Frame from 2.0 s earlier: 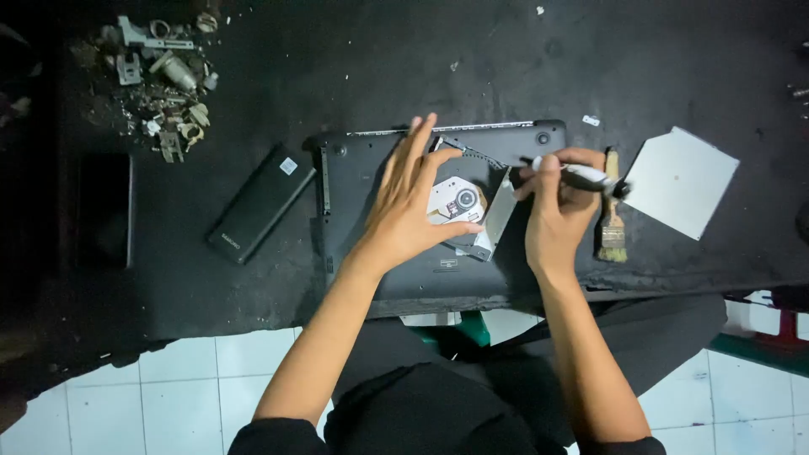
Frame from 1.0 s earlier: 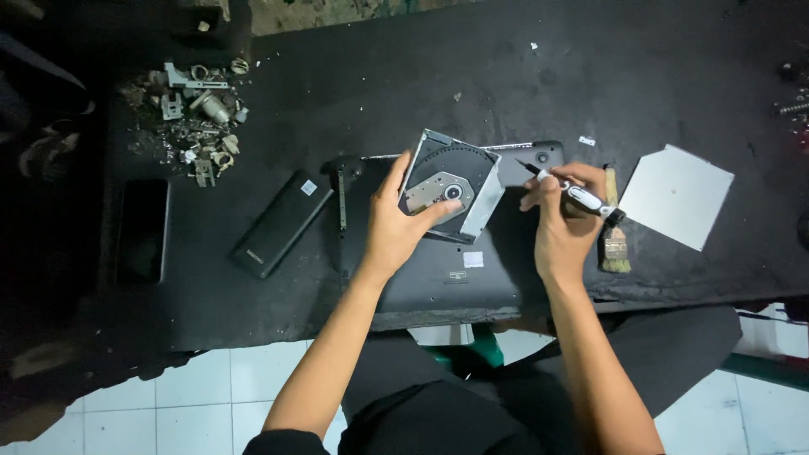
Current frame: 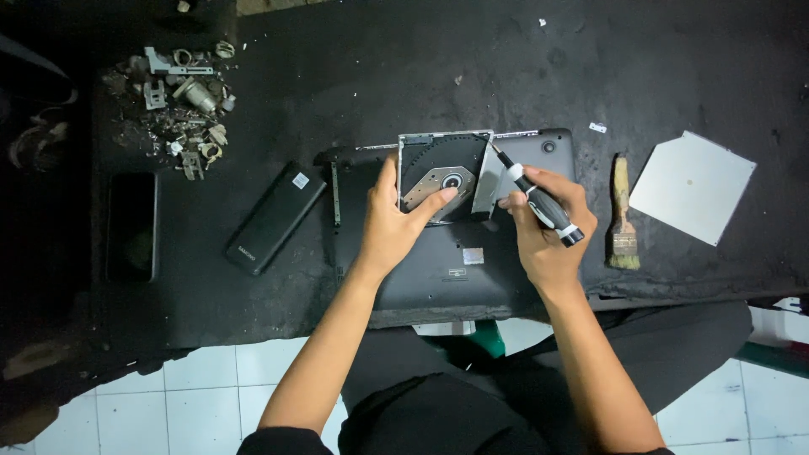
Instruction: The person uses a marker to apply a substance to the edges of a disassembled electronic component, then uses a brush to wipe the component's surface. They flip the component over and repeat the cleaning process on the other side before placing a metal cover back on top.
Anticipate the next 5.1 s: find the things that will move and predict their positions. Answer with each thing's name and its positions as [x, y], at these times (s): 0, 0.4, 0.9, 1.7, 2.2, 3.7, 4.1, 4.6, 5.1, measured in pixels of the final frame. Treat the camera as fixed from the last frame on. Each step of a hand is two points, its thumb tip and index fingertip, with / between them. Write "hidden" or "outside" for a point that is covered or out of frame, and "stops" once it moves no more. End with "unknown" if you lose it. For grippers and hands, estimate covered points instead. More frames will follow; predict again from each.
open laptop optical drive: [447, 177] [447, 178] [436, 170] [422, 160] stops
black and white screwdriver: [542, 202] [546, 202] [559, 219] [537, 206] [531, 214] [516, 208] stops
left hand: [457, 191]/[423, 147] [457, 193]/[425, 153] [447, 185]/[410, 142] [433, 170]/[389, 134] [439, 174]/[390, 137] [433, 179]/[394, 158] stops
right hand: [515, 187]/[532, 171] [519, 187]/[536, 171] [540, 200]/[554, 189] [509, 187]/[515, 191] [510, 191]/[516, 193] [495, 191]/[505, 190] stops

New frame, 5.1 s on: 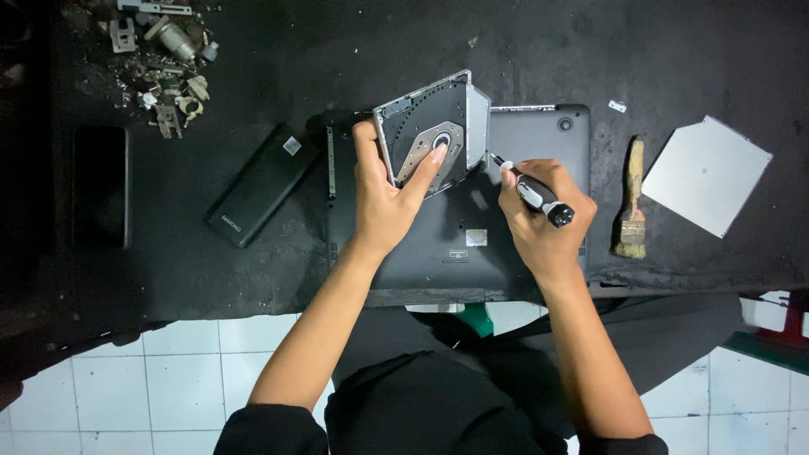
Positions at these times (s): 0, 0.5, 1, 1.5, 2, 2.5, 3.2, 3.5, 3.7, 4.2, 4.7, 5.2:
black and white screwdriver: [533, 191] [529, 191] [529, 189] [529, 192] [533, 190] [534, 189] [540, 188] [546, 188] [547, 188] [547, 189] [557, 188] [541, 181]
left hand: [443, 151]/[401, 124] [442, 152]/[399, 127] [444, 151]/[399, 125] [444, 152]/[399, 125] [446, 150]/[399, 123] [444, 150]/[400, 122] [442, 144]/[396, 116] [427, 136]/[389, 117] [452, 150]/[395, 114] [421, 134]/[395, 117] [442, 143]/[410, 111] [436, 141]/[409, 114]
right hand: [511, 169]/[518, 172] [507, 168]/[516, 172] [507, 169]/[517, 170] [507, 170]/[514, 175] [505, 167]/[517, 173] [507, 167]/[513, 172] [515, 166]/[522, 171] [517, 165]/[527, 169] [518, 166]/[528, 170] [520, 166]/[530, 171] [534, 165]/[544, 160] [522, 160]/[528, 149]

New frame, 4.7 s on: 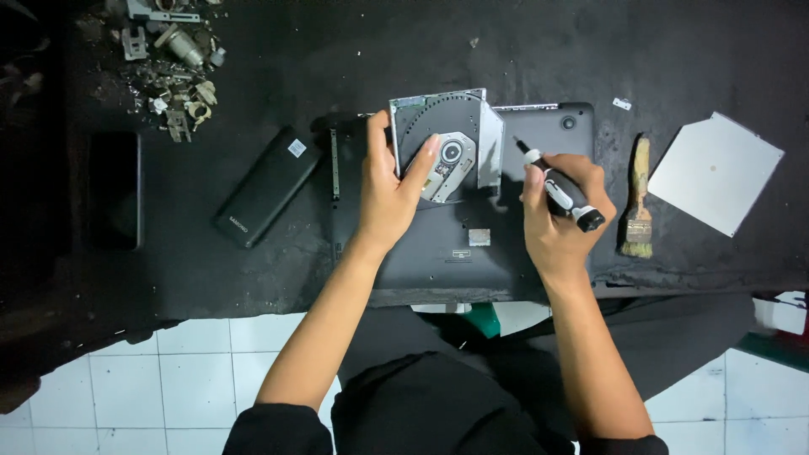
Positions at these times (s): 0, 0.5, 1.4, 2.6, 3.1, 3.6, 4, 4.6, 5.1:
black and white screwdriver: [559, 187] [541, 180] [529, 183] [434, 179] [438, 178] [484, 200] [462, 246] [453, 246] [564, 222]
left hand: [443, 143]/[411, 111] [437, 142]/[410, 114] [443, 145]/[410, 116] [430, 163]/[405, 110] [428, 157]/[406, 111] [381, 133]/[390, 103] [376, 138]/[382, 107] [384, 141]/[382, 105] [442, 145]/[414, 111]
right hand: [535, 164]/[545, 159] [522, 159]/[528, 148] [502, 166]/[507, 148] [412, 166]/[410, 142] [413, 161]/[414, 137] [455, 181]/[460, 161] [436, 234]/[443, 219] [428, 235]/[435, 223] [540, 207]/[545, 197]

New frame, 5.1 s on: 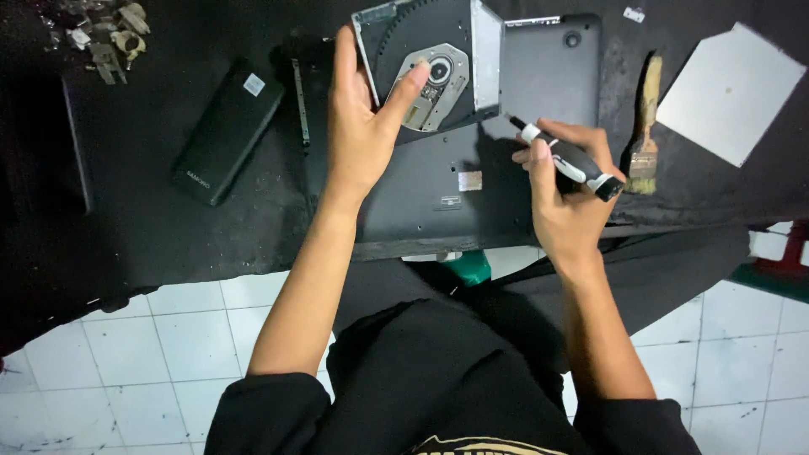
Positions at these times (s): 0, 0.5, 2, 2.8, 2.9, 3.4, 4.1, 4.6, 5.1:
open laptop optical drive: [432, 66] [442, 86] [446, 84] [445, 84] [445, 84] [445, 83] [446, 85] [447, 87] [443, 92]
black and white screwdriver: [566, 157] hidden [616, 26] [620, 31] [619, 32] [625, 20] outside [703, 95] [638, 116]
wooden-handled paintbrush: [647, 126] [647, 126] [647, 126] [647, 126] [647, 126] [647, 126] [647, 126] [647, 126] [666, 105]
left hand: [423, 67]/[387, 24] [431, 84]/[394, 16] [436, 81]/[410, 11] [438, 80]/[411, 12] [438, 81]/[411, 15] [437, 79]/[413, 13] [433, 71]/[416, 14] [426, 64]/[416, 18] [381, 45]/[402, 34]
right hand: [539, 140]/[544, 128] [579, 87]/[581, 73] [556, 52]/[570, 49] [537, 58]/[553, 58] [535, 57]/[552, 59] [540, 56]/[554, 60] [715, 16]/[738, 38] [606, 110]/[643, 136] [635, 127]/[661, 150]

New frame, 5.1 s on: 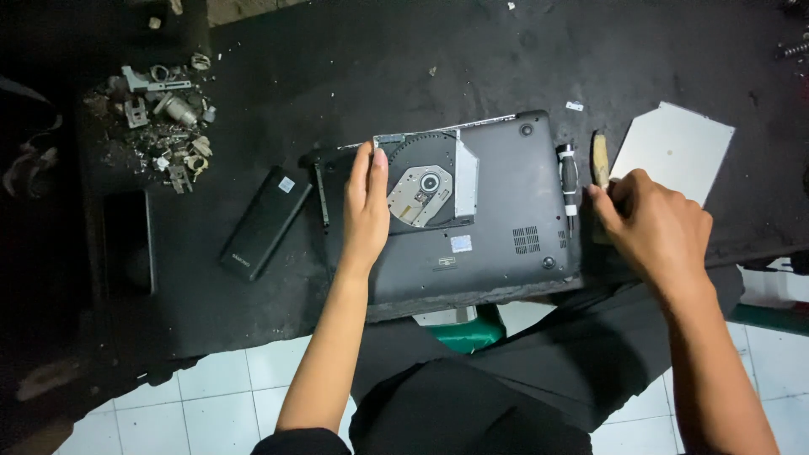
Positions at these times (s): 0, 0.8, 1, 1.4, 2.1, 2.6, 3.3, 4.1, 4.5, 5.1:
open laptop optical drive: [427, 181] [420, 185] [418, 185] [408, 192] [420, 184] [422, 187] stops
wooden-handled paintbrush: [602, 174] [374, 296] [417, 209] [398, 222] [449, 230] [397, 319] [437, 213] [429, 234] [399, 231] [440, 275]
left hand: [377, 155]/[394, 144] [344, 150]/[378, 134] [336, 160]/[375, 138] [324, 168]/[388, 125] [383, 158]/[392, 145] [384, 160]/[389, 148] [386, 161]/[395, 169] [386, 166]/[395, 162] [358, 163]/[397, 158] [370, 164]/[386, 168]
right hand: [593, 191]/[623, 206] [412, 262]/[413, 252] [431, 196]/[439, 182] [427, 200]/[434, 185] [472, 187]/[485, 193] [426, 288]/[434, 286] [479, 177]/[475, 171] [476, 174]/[489, 173] [430, 184]/[435, 179] [488, 229]/[474, 228]

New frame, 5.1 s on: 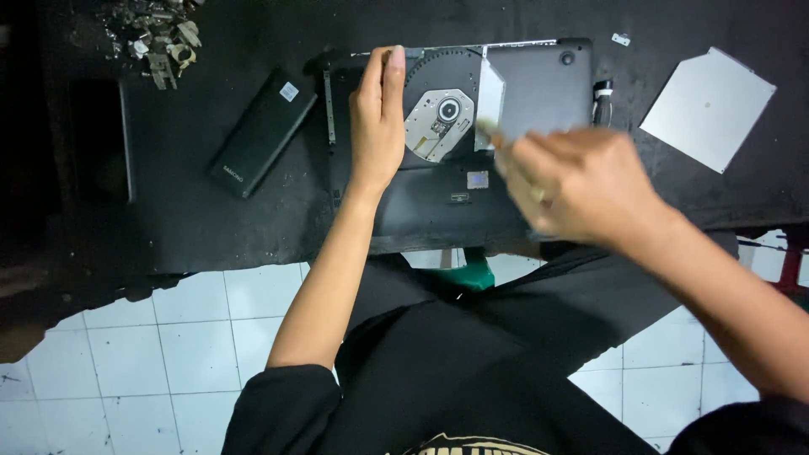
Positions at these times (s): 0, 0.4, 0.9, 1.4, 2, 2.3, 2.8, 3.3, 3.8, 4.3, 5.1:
wooden-handled paintbrush: [516, 164] [469, 197] [486, 136] [495, 138] [443, 176] [435, 189] [453, 160] [436, 182] [445, 168] [440, 181] [439, 182]
left hand: [398, 63]/[412, 75] [394, 61]/[405, 79] [391, 60]/[402, 85] [395, 55]/[404, 81] [399, 58]/[400, 83] [398, 59]/[411, 63] [400, 57]/[410, 62] [399, 56]/[407, 62] stops
right hand: [519, 157]/[503, 155] [466, 200]/[460, 195] [465, 132]/[479, 131] [505, 158]/[488, 142] [467, 177]/[432, 137] [460, 195]/[424, 157] [477, 172]/[445, 125] [459, 187]/[427, 151] [470, 174]/[434, 129] [467, 189]/[433, 150] [462, 193]/[432, 151]

